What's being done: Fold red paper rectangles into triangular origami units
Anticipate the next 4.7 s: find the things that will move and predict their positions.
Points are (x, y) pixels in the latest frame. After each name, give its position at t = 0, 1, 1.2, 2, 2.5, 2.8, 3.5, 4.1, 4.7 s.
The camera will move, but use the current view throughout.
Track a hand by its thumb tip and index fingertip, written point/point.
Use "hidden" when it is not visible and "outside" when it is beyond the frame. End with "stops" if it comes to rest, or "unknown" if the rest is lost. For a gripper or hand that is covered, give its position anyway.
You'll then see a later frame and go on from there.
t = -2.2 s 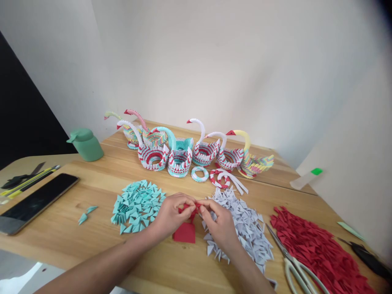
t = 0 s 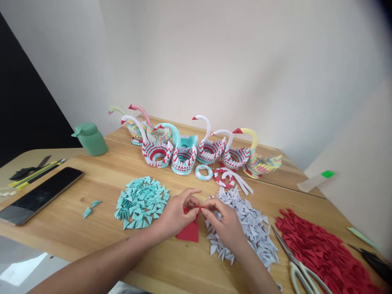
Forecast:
small folded red paper unit: (197, 210) (197, 206) (202, 205) (198, 204) (202, 207) (205, 204) (199, 208) stops
left hand: (197, 210)/(202, 192) (197, 209)/(205, 196) (198, 209)/(207, 198) (196, 207)/(201, 191) (199, 208)/(203, 189) (202, 210)/(207, 204) (200, 205)/(197, 208) (199, 203)/(198, 208) (199, 201)/(198, 207)
right hand: (204, 209)/(202, 210) (204, 206)/(201, 204) (204, 205)/(202, 204) (204, 205)/(200, 204) (206, 208)/(203, 198) (208, 205)/(203, 194) (203, 203)/(199, 204) (202, 205)/(201, 208) (201, 206)/(201, 210)

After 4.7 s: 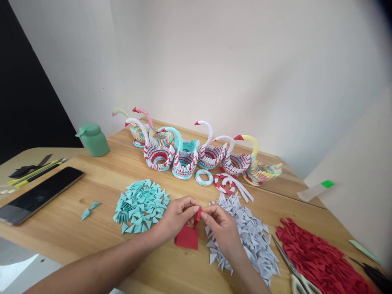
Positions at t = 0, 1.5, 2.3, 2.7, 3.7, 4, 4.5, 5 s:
left hand: (200, 206)/(199, 212) (202, 215)/(198, 217) (203, 212)/(201, 216) (201, 213)/(199, 218) (205, 212)/(204, 208) (204, 218)/(207, 214) (203, 217)/(203, 221) (203, 217)/(203, 217)

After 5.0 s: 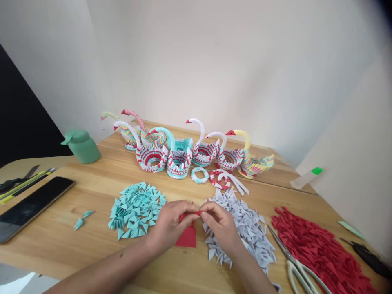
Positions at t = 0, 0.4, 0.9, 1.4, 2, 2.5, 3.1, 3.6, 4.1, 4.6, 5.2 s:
small folded red paper unit: (198, 213) (198, 213) (197, 209) (195, 210) (191, 204) (195, 205) (193, 207) (196, 210) (191, 205) (193, 206) (190, 201)
white-handled scissors: (292, 261) (292, 261) (292, 261) (292, 261) (302, 268) (289, 274) (216, 253) (216, 253) (215, 251) (210, 246) (212, 246)
left hand: (198, 215)/(198, 215) (196, 212)/(198, 215) (195, 208)/(196, 211) (195, 207)/(197, 207) (192, 203)/(192, 202) (196, 204)/(196, 209) (194, 203)/(197, 208) (198, 207)/(198, 212) (192, 199)/(194, 204) (193, 202)/(195, 207) (189, 197)/(192, 202)
right hand: (201, 212)/(200, 215) (201, 212)/(198, 215) (202, 211)/(200, 215) (199, 212)/(194, 214) (321, 282)/(310, 265) outside/(286, 260) (225, 276)/(216, 247) (227, 270)/(216, 241) (223, 266)/(213, 246) (219, 264)/(210, 238) (220, 266)/(212, 242)

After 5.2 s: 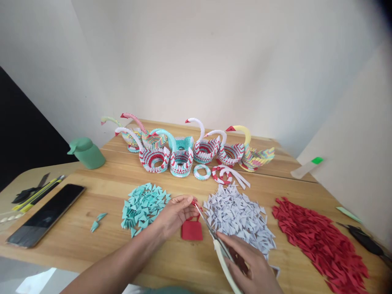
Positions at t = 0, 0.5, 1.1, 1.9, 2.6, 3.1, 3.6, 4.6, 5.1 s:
small folded red paper unit: (195, 201) (194, 202) (197, 206) (200, 208) (201, 216) (198, 210) hidden hidden hidden
white-handled scissors: (217, 240) (218, 242) (216, 239) (294, 252) (291, 243) stops
red paper rectangle: (192, 231) (192, 231) (192, 231) (192, 231) (192, 231) (192, 231) (192, 231) (192, 231) (270, 281)
left hand: (194, 198)/(196, 201) (194, 197)/(196, 201) (197, 201)/(199, 206) (200, 205)/(200, 210) (202, 211)/(200, 215) (197, 205)/(196, 211) (188, 198)/(190, 201) (190, 200)/(193, 204) (194, 202)/(195, 207)
right hand: (225, 257)/(216, 236) (226, 257)/(217, 236) (225, 255)/(215, 233) (302, 264)/(298, 252) (206, 220)/(202, 219) (216, 224)/(208, 223) (220, 293)/(217, 293) (215, 240)/(210, 242) (270, 266)/(286, 290)

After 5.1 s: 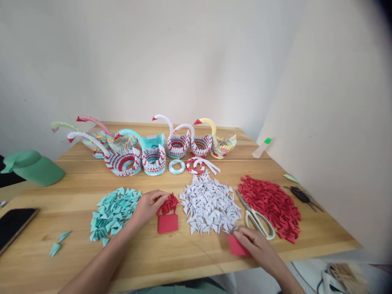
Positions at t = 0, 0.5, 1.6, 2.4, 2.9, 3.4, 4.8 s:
red paper rectangle: (238, 245) (223, 250) (194, 217) (168, 182) (178, 197) (181, 197) (183, 200)
left hand: (167, 196)/(170, 200) (170, 197)/(173, 201) (188, 199)/(191, 200) (160, 179)/(159, 186) (172, 189)/(170, 197) (180, 201)/(180, 196) (182, 198)/(183, 203)
right hand: (234, 233)/(247, 248) (219, 233)/(227, 248) (194, 207)/(193, 215) (182, 206)/(179, 203) (189, 195)/(182, 188) (187, 196)/(186, 199) (186, 196)/(186, 200)

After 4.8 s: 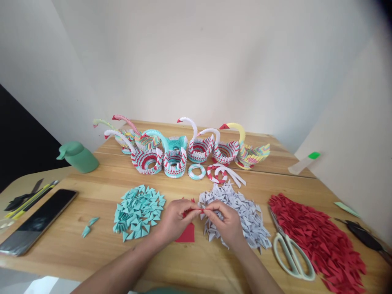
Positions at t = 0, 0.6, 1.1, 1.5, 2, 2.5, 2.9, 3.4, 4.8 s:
red paper rectangle: (202, 211) (197, 210) (201, 206) (201, 205) (202, 206) (200, 205) (202, 213) (204, 219) (198, 206)
left hand: (202, 211)/(202, 215) (201, 212)/(199, 219) (201, 210)/(198, 215) (201, 209)/(197, 214) (199, 207)/(197, 211) (200, 206)/(196, 213) (202, 211)/(195, 219) (203, 217)/(196, 222) (197, 203)/(192, 212)

